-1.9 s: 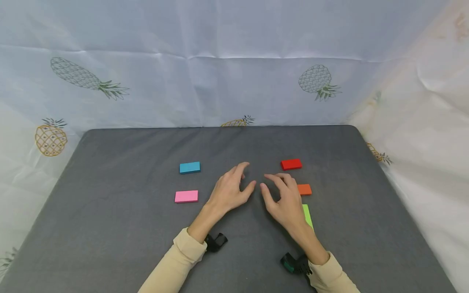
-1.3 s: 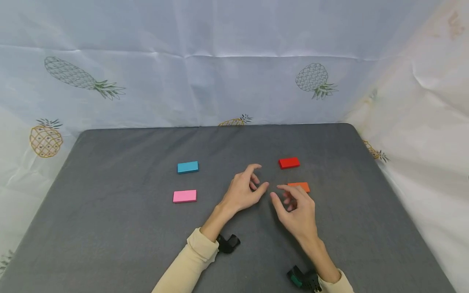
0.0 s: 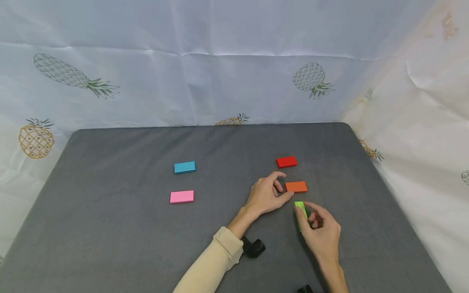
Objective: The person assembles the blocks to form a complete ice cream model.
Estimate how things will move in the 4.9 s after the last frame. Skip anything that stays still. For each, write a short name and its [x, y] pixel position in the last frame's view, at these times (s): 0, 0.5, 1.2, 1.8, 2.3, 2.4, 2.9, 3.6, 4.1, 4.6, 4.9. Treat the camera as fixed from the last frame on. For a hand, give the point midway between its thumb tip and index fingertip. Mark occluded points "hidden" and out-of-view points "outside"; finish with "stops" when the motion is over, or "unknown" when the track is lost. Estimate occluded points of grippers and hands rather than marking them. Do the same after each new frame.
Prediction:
lime green long block: [301, 212] [301, 212] [301, 212] [301, 212] [301, 215] [300, 215] [297, 214] [290, 213] [277, 210] [267, 207] [260, 207]
orange block: [296, 187] [296, 187] [296, 187] [296, 187] [295, 187] [294, 187] [292, 187] [285, 187] [270, 183] [255, 182] [248, 183]
left hand: [291, 185] [291, 187] [292, 188] [293, 189] [294, 188] [293, 188] [291, 190] [283, 188] [268, 184] [253, 184] [246, 186]
right hand: [301, 208] [301, 209] [300, 211] [300, 212] [299, 211] [299, 211] [296, 211] [288, 211] [273, 208] [263, 206] [256, 207]

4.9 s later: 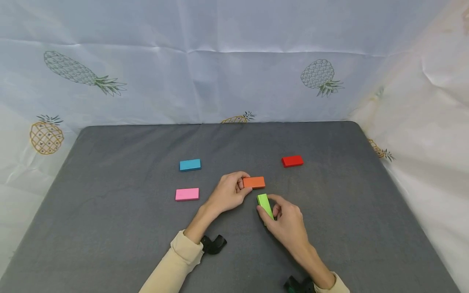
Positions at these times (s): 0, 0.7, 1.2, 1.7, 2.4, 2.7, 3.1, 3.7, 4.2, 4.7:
lime green long block: [265, 207] [255, 210] [253, 210] [252, 209] stops
left hand: [251, 185] [245, 191] [244, 191] [242, 190] stops
right hand: [261, 206] [251, 208] [249, 207] stops

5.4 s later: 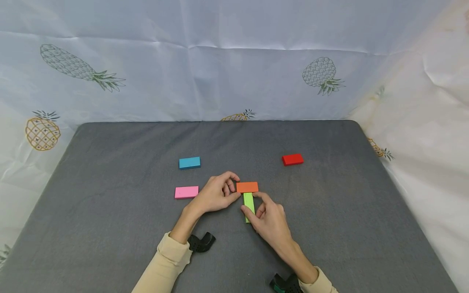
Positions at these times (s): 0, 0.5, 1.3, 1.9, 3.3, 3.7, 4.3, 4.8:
right hand: [246, 204] [254, 199] [288, 172] [295, 167] [304, 158] [302, 159] stops

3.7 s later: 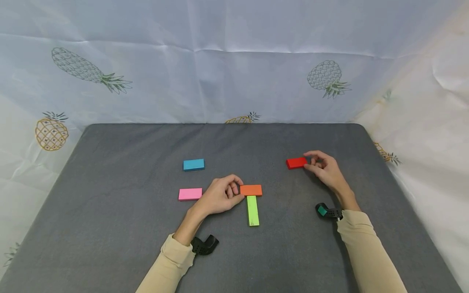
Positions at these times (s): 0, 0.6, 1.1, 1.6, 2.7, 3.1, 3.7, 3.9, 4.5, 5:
right hand: [307, 162] [305, 161] [305, 162] [303, 163] [302, 164] [302, 166] [303, 166] [302, 166] [300, 166] [297, 166]

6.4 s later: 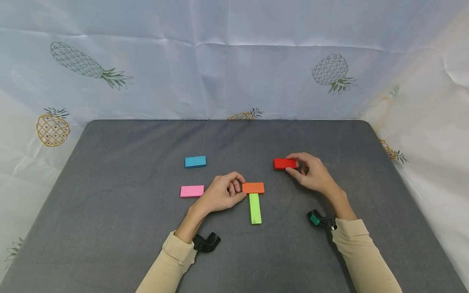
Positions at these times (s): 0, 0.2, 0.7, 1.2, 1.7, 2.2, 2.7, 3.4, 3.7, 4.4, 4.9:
red block: [284, 164] [281, 165] [272, 167] [264, 170] [259, 172] [257, 172] [257, 173] [255, 174] [255, 175] stops
right hand: [289, 166] [285, 167] [275, 169] [266, 171] [261, 173] [259, 173] [260, 173] [258, 176] stops

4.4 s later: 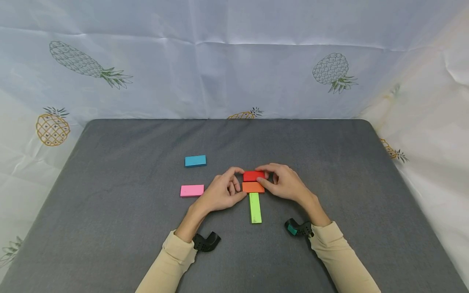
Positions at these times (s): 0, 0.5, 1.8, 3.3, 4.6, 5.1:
left hand: [245, 185] [245, 184] [245, 184] [245, 184] [244, 187] [222, 193]

